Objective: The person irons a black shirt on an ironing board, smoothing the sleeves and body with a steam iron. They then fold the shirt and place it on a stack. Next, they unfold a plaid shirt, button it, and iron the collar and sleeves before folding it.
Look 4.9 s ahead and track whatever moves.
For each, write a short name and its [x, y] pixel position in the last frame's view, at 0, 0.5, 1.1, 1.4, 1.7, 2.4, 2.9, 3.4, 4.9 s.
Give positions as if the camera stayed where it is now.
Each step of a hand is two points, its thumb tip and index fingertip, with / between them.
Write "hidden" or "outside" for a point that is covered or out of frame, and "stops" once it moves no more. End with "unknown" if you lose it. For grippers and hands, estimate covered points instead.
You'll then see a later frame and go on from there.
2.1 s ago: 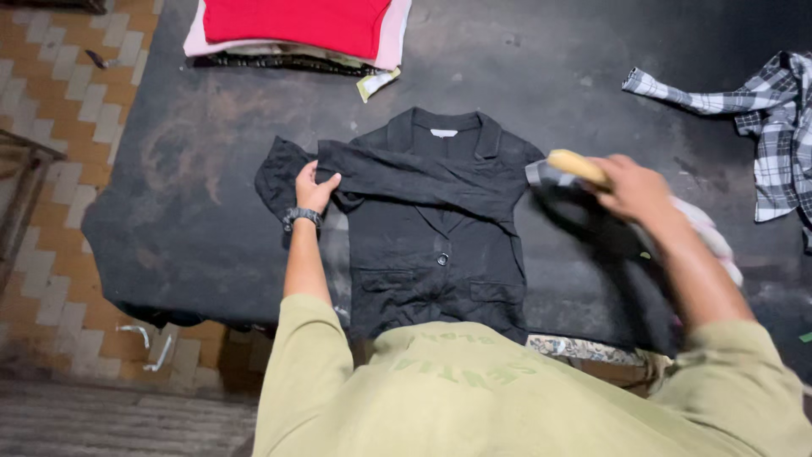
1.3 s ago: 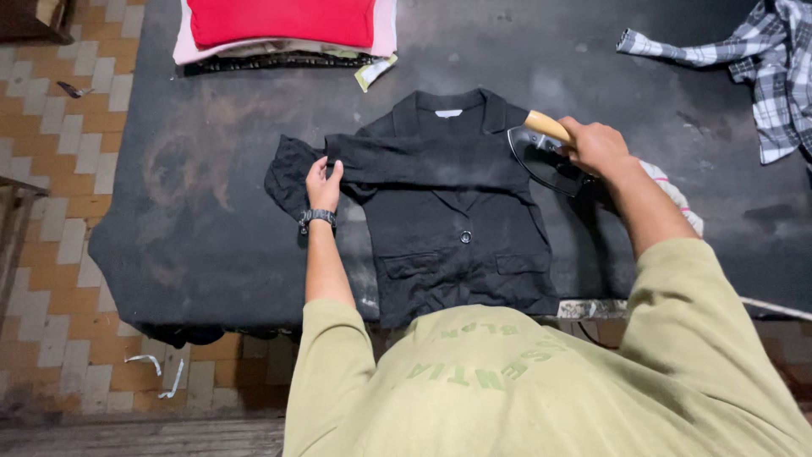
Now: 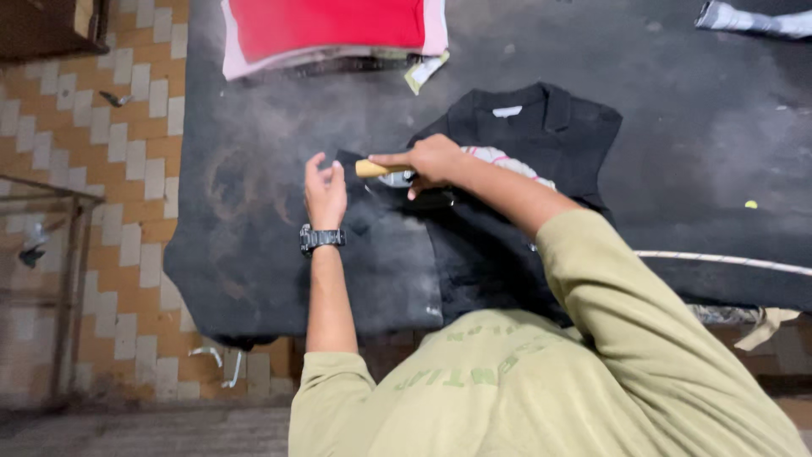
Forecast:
black collared shirt: [527, 228] [516, 213] [530, 205] [521, 205] [518, 210] [523, 206] [581, 206] [522, 211] [514, 205]
steam iron with wooden handle: [403, 182] [589, 132] [668, 116] [664, 118] [541, 144] [632, 142] outside stops
left hand: [337, 165]/[321, 156] [390, 191]/[370, 195] [442, 152]/[424, 141] [479, 199]/[474, 178] [454, 201]/[454, 193] [352, 199]/[326, 200] [356, 96]/[396, 77] [423, 168]/[437, 142] [454, 206]/[456, 187]
right hand: [411, 199]/[368, 159] [579, 158]/[583, 88] [671, 104]/[699, 80] [666, 102]/[694, 100] [546, 149]/[549, 127] [638, 162]/[647, 125] [649, 131]/[650, 128] [611, 207]/[617, 190] [603, 144]/[606, 148]

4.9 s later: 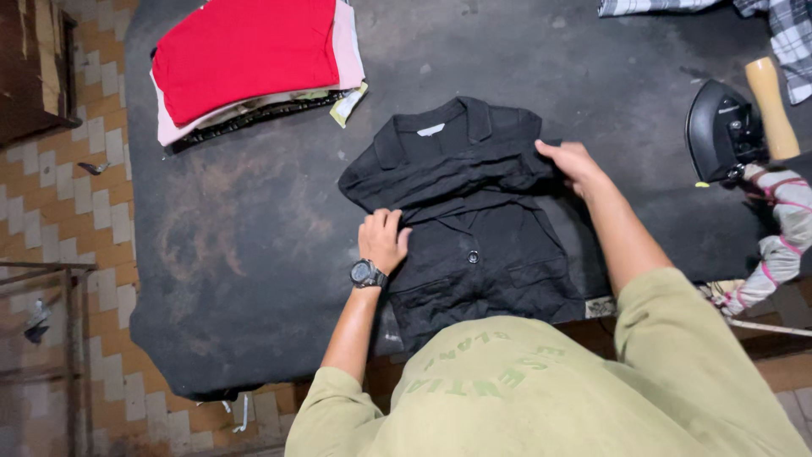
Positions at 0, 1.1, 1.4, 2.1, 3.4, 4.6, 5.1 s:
steam iron with wooden handle: [736, 124] [736, 124] [736, 124] [633, 136] [506, 167] [672, 123] [672, 123]
left hand: [401, 229]/[398, 211] [489, 188]/[479, 171] [490, 200]/[481, 166] [353, 183]/[351, 182] [409, 220]/[388, 188] [444, 163]/[443, 150] [417, 187]/[400, 160]
right hand: [532, 144]/[539, 146] [532, 189]/[563, 138] [596, 138]/[606, 131] [644, 113]/[652, 103] [497, 158]/[492, 144] [458, 204]/[464, 189] [448, 197]/[465, 160]

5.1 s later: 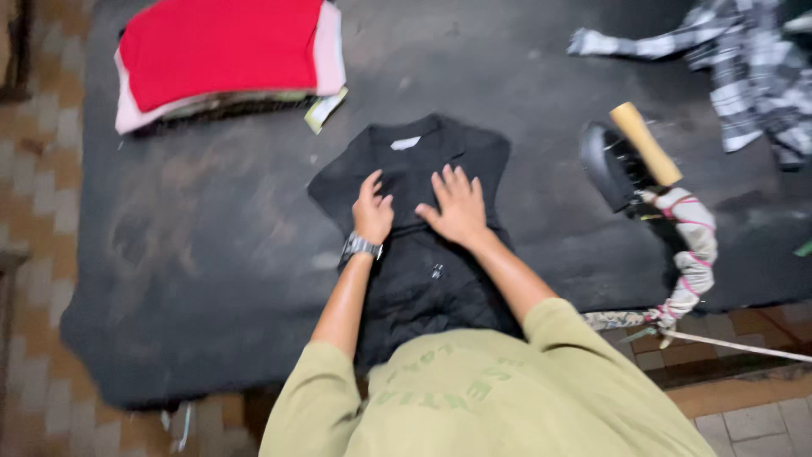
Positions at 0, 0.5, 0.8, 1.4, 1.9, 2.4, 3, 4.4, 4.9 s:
black collared shirt: [421, 235] [426, 238] [426, 238] [426, 238] [426, 238] [426, 238] [426, 235] [434, 220] [445, 216]
steam iron with wooden handle: [625, 160] [628, 164] [569, 161] [392, 212] [537, 145] [608, 138] stops
left hand: [390, 198]/[375, 169] [303, 242]/[277, 237] [312, 236]/[287, 229] [304, 236]/[283, 232] [326, 289]/[327, 270] [352, 320]/[365, 292] [370, 307]/[375, 285] [379, 216]/[365, 210] [426, 189]/[420, 177]
right hand: [420, 210]/[438, 175] [635, 171]/[665, 156] [577, 160]/[590, 147] [407, 223]/[409, 192] [550, 166]/[548, 123] [521, 264]/[497, 254] [508, 242]/[498, 230] [502, 179]/[521, 173] [504, 164]/[523, 148]

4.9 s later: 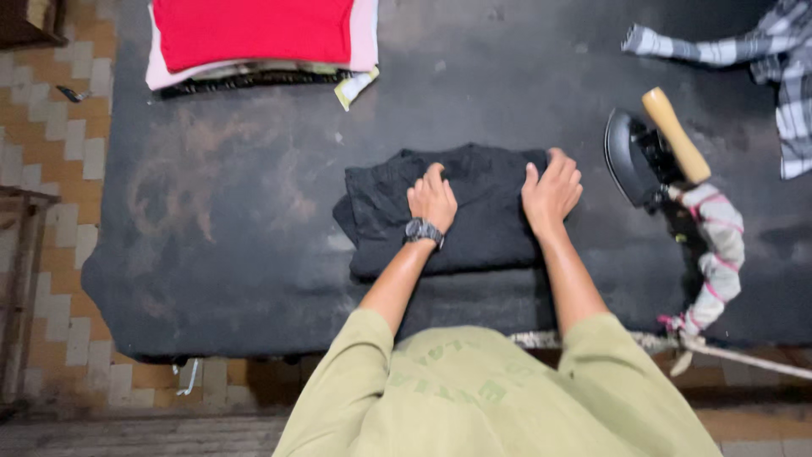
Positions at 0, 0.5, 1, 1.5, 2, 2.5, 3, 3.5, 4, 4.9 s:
black collared shirt: [463, 213] [444, 211] [437, 221] [412, 232] [433, 225] [442, 216] [430, 229] stops
steam iron with wooden handle: [650, 150] [643, 141] [591, 171] [486, 235] [503, 168] [494, 164] [445, 181] [410, 192] [378, 195] [374, 282]
left hand: [447, 182]/[442, 169] [419, 201]/[414, 188] [369, 256]/[367, 261] [365, 262]/[348, 255] [425, 246]/[418, 209] [442, 226]/[437, 182] [362, 169]/[349, 168] [358, 155]/[343, 153] [364, 267]/[355, 270] [288, 241]/[288, 244]
right hand: [532, 166]/[554, 151] [639, 151]/[699, 135] [593, 169]/[619, 157] [494, 241]/[505, 225] [507, 183]/[513, 140] [509, 161]/[523, 150] [465, 197]/[458, 157] [426, 185]/[427, 166] [386, 190]/[397, 175] [380, 260]/[373, 248]

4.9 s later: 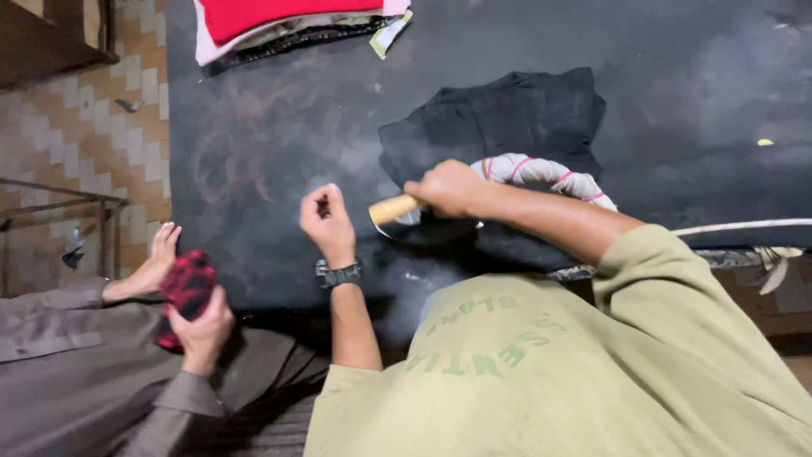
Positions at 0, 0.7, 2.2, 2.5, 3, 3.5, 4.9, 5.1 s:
black collared shirt: [488, 142] [488, 142] [456, 25] [460, 92] [470, 151] [471, 147] [454, 150] [448, 157]
steam iron with wooden handle: [425, 218] [474, 215] [705, 56] [705, 56] [705, 56] [698, 50] [477, 84] [444, 89]
left hand: [337, 189]/[337, 192] [392, 208]/[387, 209] [476, 188]/[442, 143] [407, 175]/[421, 143] [408, 223]/[393, 224] [413, 227]/[402, 221] [396, 120]/[380, 109] [395, 176]/[386, 178]
right hand: [428, 204]/[420, 193] [496, 201]/[482, 188] outside [575, 93]/[565, 87] [547, 144]/[564, 121] [707, 54]/[770, 20] [498, 81]/[499, 63] [468, 107]/[460, 67]

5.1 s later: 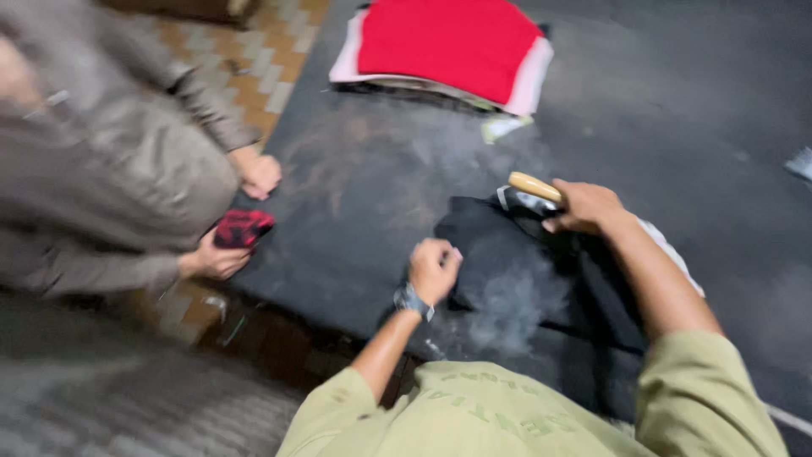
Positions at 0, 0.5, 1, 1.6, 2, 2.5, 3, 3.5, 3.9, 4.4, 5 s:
black collared shirt: [527, 273] [517, 275] [519, 268] [530, 264] [515, 265] [525, 281] [535, 277] [535, 277] [543, 277] [531, 261] [540, 270]
steam iron with wooden handle: [539, 209] [544, 199] [543, 197] [503, 199] [501, 201] [470, 223] [475, 229] [498, 306] [640, 257] [544, 317] [645, 247]
left hand: [461, 255]/[452, 252] [469, 284]/[462, 273] [471, 283]/[469, 281] [471, 293]/[463, 279] [463, 303]/[456, 287] [464, 289]/[460, 282] [452, 298]/[453, 289] [417, 255]/[416, 251] [447, 296]/[438, 288] [444, 289]/[427, 281] [447, 293]/[431, 277]
right hand: [548, 227]/[554, 192] [549, 197]/[566, 186] [548, 195]/[563, 182] [515, 214]/[521, 185] [511, 195]/[528, 187] [479, 230]/[487, 205] [478, 240]/[491, 209] [500, 317]/[502, 278] [621, 265]/[657, 236] [551, 341]/[559, 298] [629, 255]/[663, 228]

